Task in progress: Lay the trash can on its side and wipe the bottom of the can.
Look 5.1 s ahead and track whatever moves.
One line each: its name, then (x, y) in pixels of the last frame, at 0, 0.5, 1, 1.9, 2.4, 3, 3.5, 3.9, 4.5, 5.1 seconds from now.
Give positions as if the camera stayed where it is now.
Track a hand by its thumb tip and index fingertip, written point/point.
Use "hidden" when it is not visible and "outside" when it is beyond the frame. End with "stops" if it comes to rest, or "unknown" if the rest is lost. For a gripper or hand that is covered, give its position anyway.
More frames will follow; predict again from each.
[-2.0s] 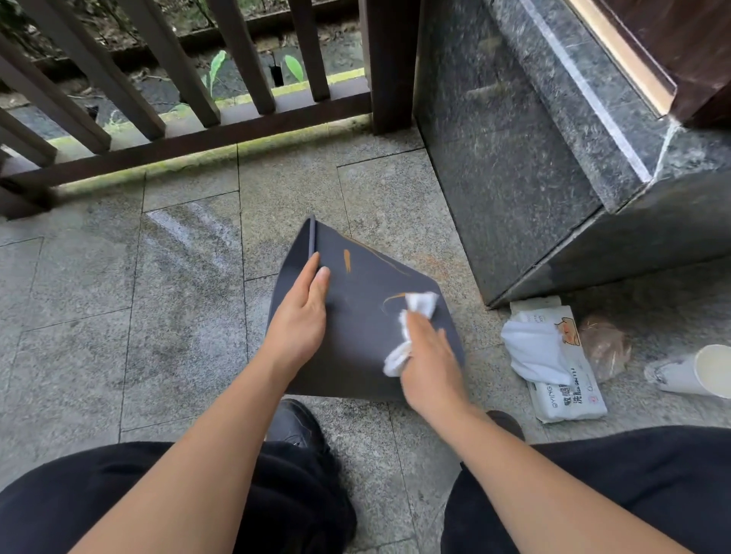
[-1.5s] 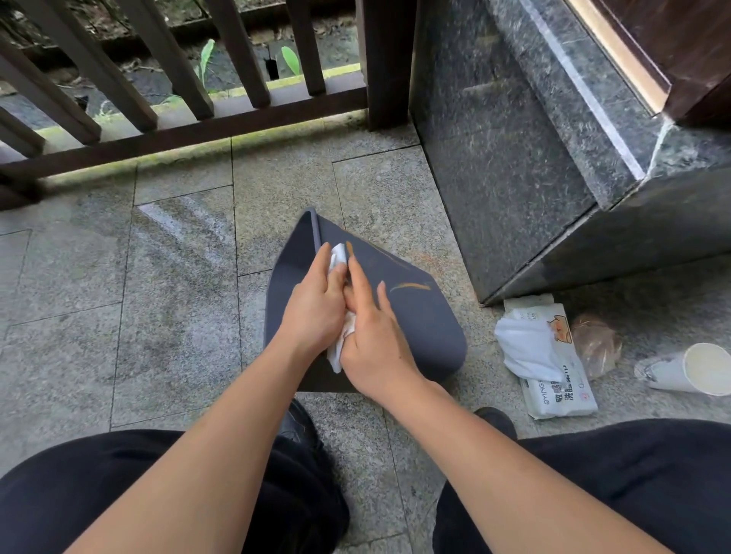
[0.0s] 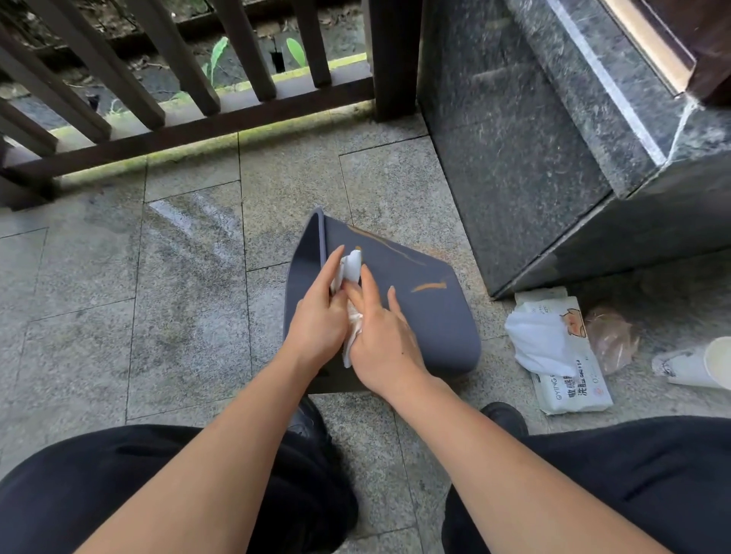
gray plastic trash can: (383, 311) (374, 314) (348, 320) (344, 316) (350, 319) (346, 316) (346, 322) (340, 324) (347, 340) (349, 350)
white stained wiping tissue: (351, 286) (435, 305) (369, 293) (364, 268) (433, 317) (350, 246) (434, 314) (357, 272) (430, 320) (407, 297)
left hand: (341, 290)/(345, 247) (335, 294)/(340, 254) (348, 273)/(329, 240) (342, 272)/(339, 241) (329, 274)/(325, 246) (347, 291)/(337, 249) (344, 294)/(328, 252) (317, 295)/(300, 259) (326, 265)/(304, 227) (317, 256)/(318, 249)
right hand: (354, 325)/(365, 258) (435, 331)/(445, 293) (367, 333)/(360, 285) (357, 309)/(354, 264) (424, 337)/(429, 314) (346, 295)/(342, 253) (423, 336)/(429, 306) (370, 323)/(354, 268) (423, 341)/(414, 315) (405, 324)/(400, 284)

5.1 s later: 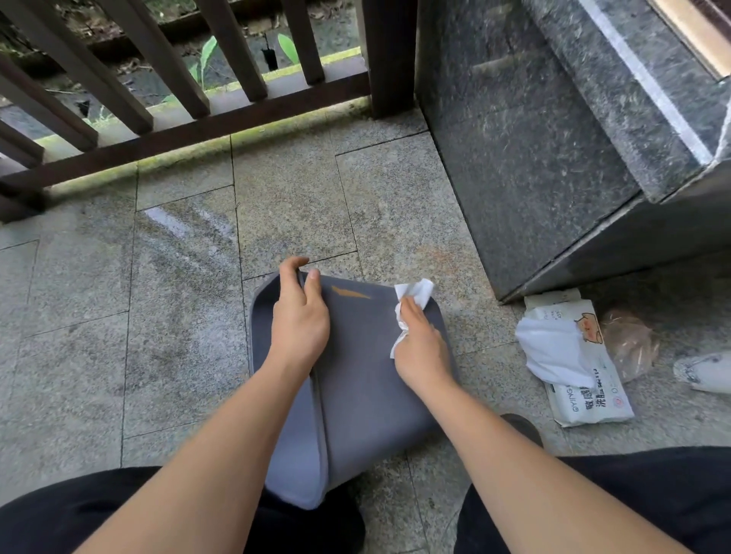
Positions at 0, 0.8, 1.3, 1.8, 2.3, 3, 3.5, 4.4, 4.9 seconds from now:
gray plastic trash can: (348, 371) (365, 360) (356, 360) (369, 350) (368, 353) (366, 396) (373, 413) (375, 326) (363, 328)
white stained wiping tissue: (410, 307) (455, 304) (340, 313) (355, 281) (472, 305) (400, 323) (395, 374) (358, 306) (468, 303)
left hand: (310, 270)/(311, 262) (335, 273)/(334, 254) (302, 256)/(298, 238) (337, 261)/(324, 229) (344, 275)/(327, 238) (381, 366)/(368, 316) (333, 323)/(326, 289) (332, 256)/(329, 229) (304, 258)/(297, 236)
right hand: (408, 337)/(402, 293) (441, 344)/(449, 289) (355, 383)/(327, 333) (351, 356)/(336, 304) (456, 328)/(480, 289) (411, 364)/(395, 299) (408, 451)/(387, 367) (364, 375)/(347, 310) (468, 356)/(466, 292)

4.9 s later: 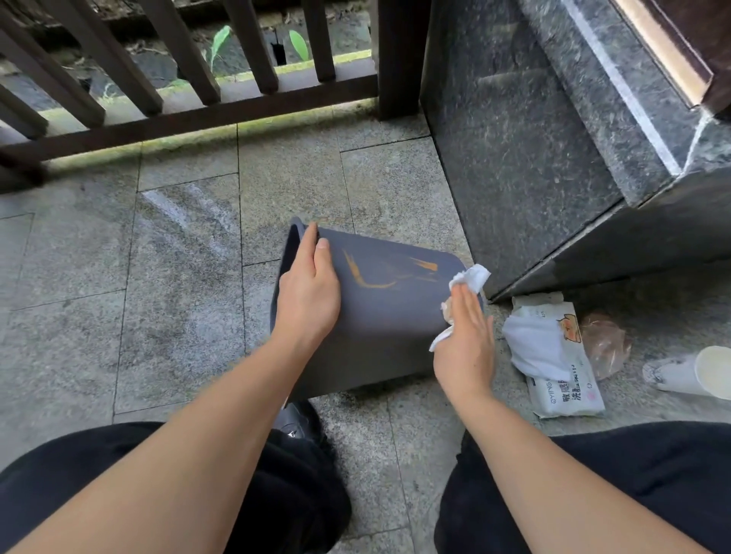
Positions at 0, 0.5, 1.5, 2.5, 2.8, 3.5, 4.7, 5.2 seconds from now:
gray plastic trash can: (368, 308) (382, 304) (398, 299) (393, 302) (388, 301) (388, 305) (402, 315) (386, 316)
white stained wiping tissue: (463, 294) (356, 262) (372, 249) (393, 261) (382, 266) (477, 293) (354, 271) (475, 269)
left hand: (319, 240)/(311, 220) (332, 245)/(327, 218) (359, 247)/(350, 211) (369, 244)/(362, 212) (351, 245)/(343, 207) (355, 251)/(342, 211) (321, 261)/(308, 235) (319, 252)/(310, 218)
right hand: (459, 343)/(461, 284) (337, 338)/(345, 273) (379, 320)/(363, 263) (391, 328)/(381, 265) (378, 326)/(375, 262) (455, 320)/(464, 286) (354, 337)/(351, 279) (471, 295)/(468, 274)

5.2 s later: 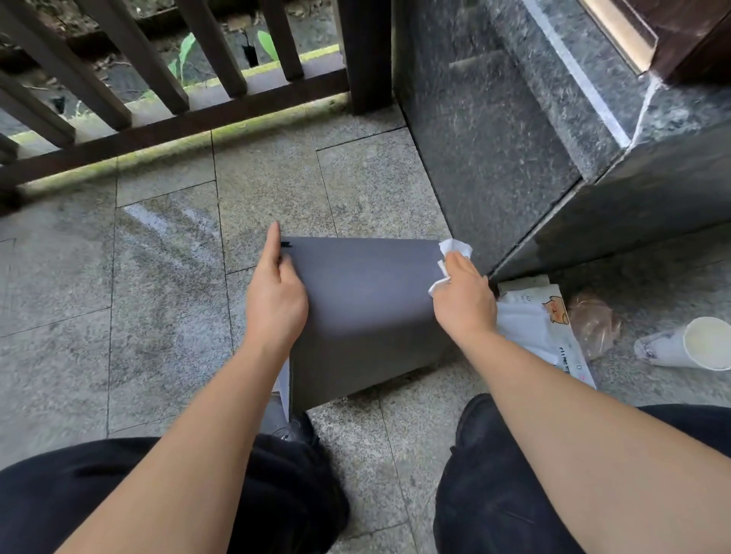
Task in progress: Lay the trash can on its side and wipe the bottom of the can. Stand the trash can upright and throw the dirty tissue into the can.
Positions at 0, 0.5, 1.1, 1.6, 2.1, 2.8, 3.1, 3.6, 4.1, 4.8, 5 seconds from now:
gray plastic trash can: (360, 314) (367, 311) (365, 314) (370, 319) (367, 334) (362, 360) (355, 368) (363, 373) (362, 384) (356, 357) (347, 316)
white stained wiping tissue: (451, 259) (317, 262) (455, 268) (468, 284) (451, 289) (443, 317) (388, 330) (328, 311) (442, 348) (407, 264) (427, 215)
left hand: (284, 255)/(273, 221) (297, 254)/(285, 224) (302, 252)/(289, 221) (338, 286)/(306, 241) (319, 252)/(300, 239) (303, 270)/(307, 257) (308, 284)/(312, 262) (326, 300)/(331, 273) (342, 316)/(353, 294) (354, 283)/(365, 249) (365, 287)/(378, 226)
right hand: (448, 285)/(444, 265) (320, 324)/(305, 272) (447, 301)/(449, 263) (455, 312)/(457, 291) (437, 322)/(445, 281) (432, 346)/(440, 294) (389, 358)/(386, 286) (327, 353)/(332, 273) (441, 371)/(436, 333) (403, 264)/(395, 257) (422, 213)/(408, 201)

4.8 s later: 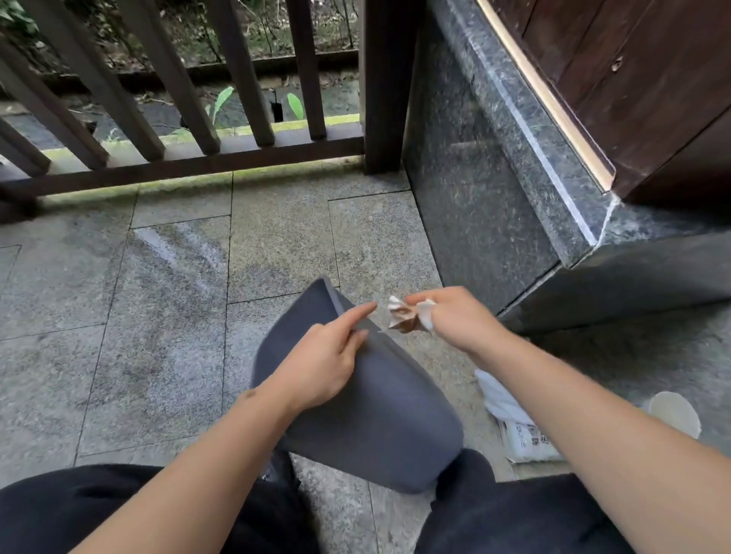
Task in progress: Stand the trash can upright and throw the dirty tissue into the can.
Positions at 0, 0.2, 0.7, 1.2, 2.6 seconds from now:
gray plastic trash can: (360, 394) (354, 355) (354, 249) (378, 235) (379, 196)
white stained wiping tissue: (411, 314) (433, 274) (458, 233) (476, 232) (442, 224)
left hand: (365, 327)/(376, 297) (372, 330)/(388, 278) (379, 254)/(407, 211) (454, 228)/(455, 212) (381, 281)/(374, 255)
right hand: (407, 314)/(400, 307) (428, 273)/(417, 261) (469, 241)/(474, 248) (477, 221)/(477, 239) (453, 240)/(439, 225)

